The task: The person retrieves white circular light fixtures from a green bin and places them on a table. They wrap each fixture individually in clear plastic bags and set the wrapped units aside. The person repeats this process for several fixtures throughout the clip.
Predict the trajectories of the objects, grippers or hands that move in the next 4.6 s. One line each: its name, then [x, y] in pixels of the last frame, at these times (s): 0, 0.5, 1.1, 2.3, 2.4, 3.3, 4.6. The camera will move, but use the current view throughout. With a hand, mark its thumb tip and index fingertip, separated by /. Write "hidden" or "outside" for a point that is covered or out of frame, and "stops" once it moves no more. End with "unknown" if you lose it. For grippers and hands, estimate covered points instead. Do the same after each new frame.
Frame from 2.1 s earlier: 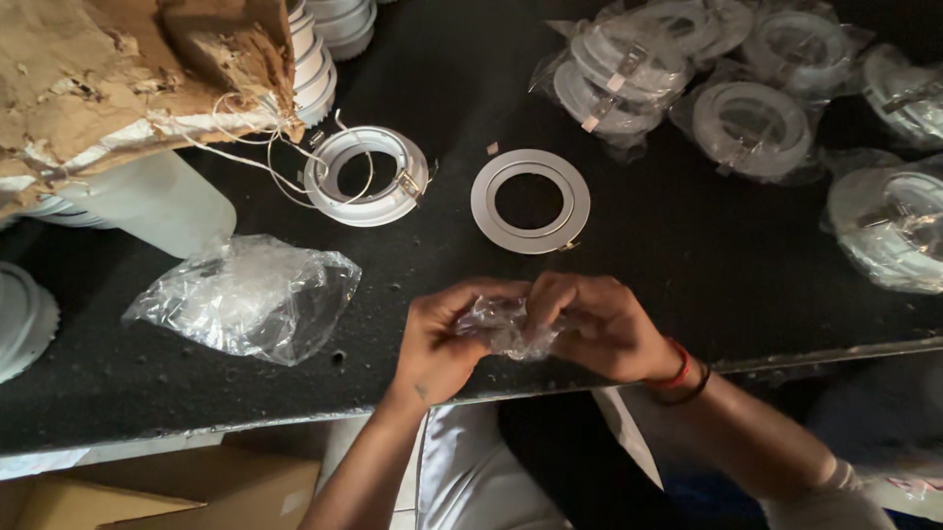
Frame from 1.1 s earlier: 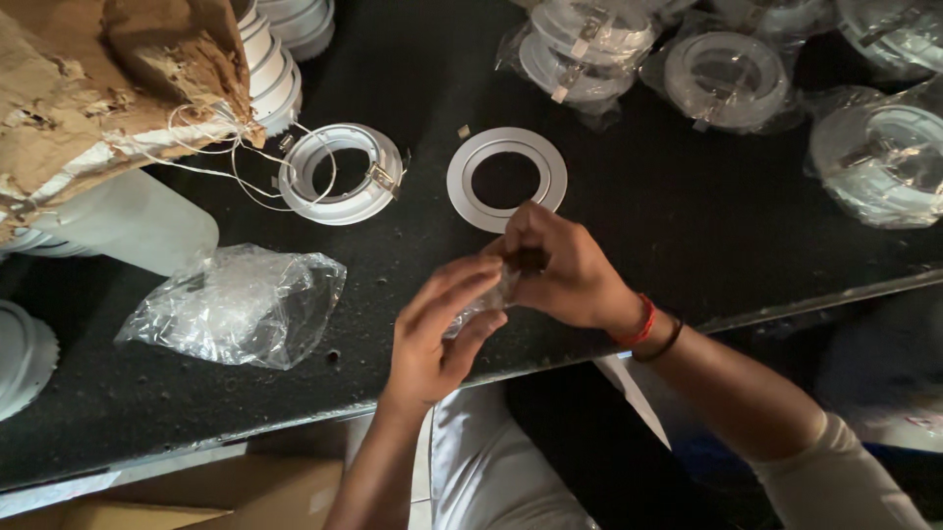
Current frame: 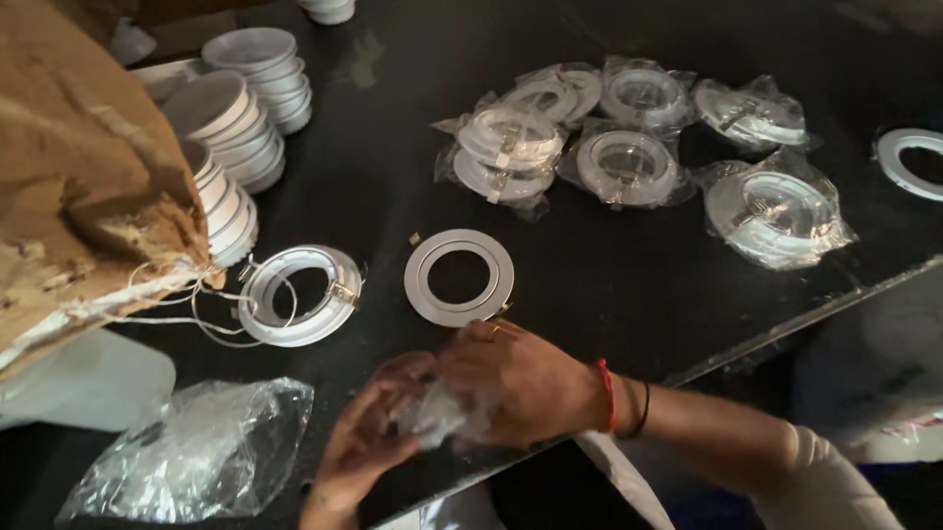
plastic-wrapped white ring fixture: [442, 412] [632, 105] [636, 146] stops
single clear plastic bag: hidden hidden hidden [324, 421] [346, 435] [428, 401] [469, 404]
left hand: [418, 449]/[418, 402] [401, 397]/[394, 388] [365, 395]/[362, 387] [290, 410]/[234, 399] [286, 407]/[231, 388] [431, 413]/[419, 396] [427, 450]/[424, 422]
right hand: [457, 437]/[447, 389] [671, 146]/[680, 110] [628, 233]/[638, 227] [347, 430]/[352, 422] [382, 444]/[387, 434] [511, 408]/[502, 384] [500, 494]/[482, 476]

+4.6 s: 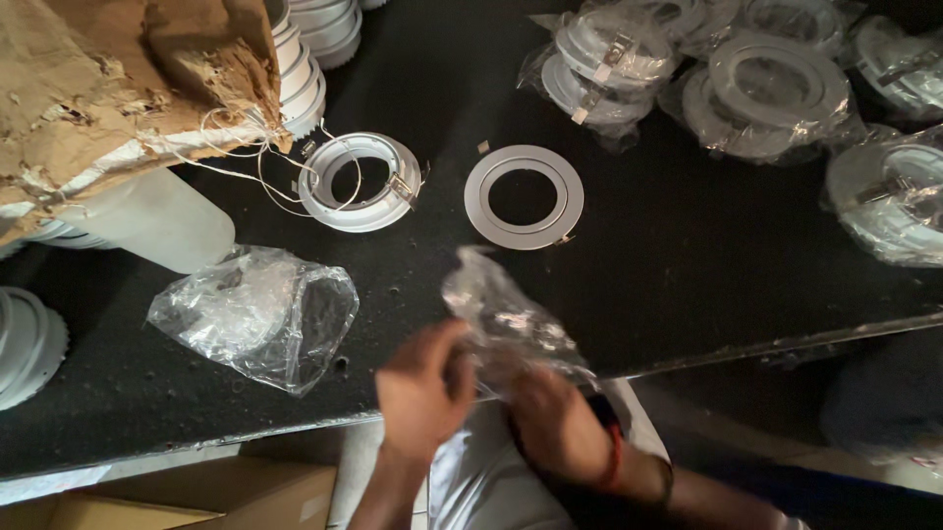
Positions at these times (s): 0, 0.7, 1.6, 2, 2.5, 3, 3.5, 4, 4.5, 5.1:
white ring light fixture: [523, 197] [523, 197] [523, 197] [523, 195] [664, 321] [624, 339] [634, 296] [602, 247] [554, 249] [566, 237]
single clear plastic bag: [508, 324] [423, 339] [454, 324] [443, 325] [494, 279] [486, 248] [593, 213] [579, 232] [538, 255] [542, 256]
left hand: [462, 355]/[465, 329] [553, 371]/[562, 361] [470, 318]/[448, 264] [511, 335]/[505, 313] [561, 254]/[560, 239] [552, 247]/[559, 238] [613, 303]/[620, 258] [579, 314]/[552, 276] [496, 333]/[495, 330] [497, 343]/[498, 339]
right hand: [519, 411]/[506, 392] [369, 364]/[357, 317] [564, 333]/[557, 312] [510, 233]/[517, 213] [742, 336]/[695, 331] [677, 346]/[633, 340] [678, 302]/[630, 287] [636, 280]/[603, 245] [537, 283]/[569, 245] [524, 308]/[557, 265]

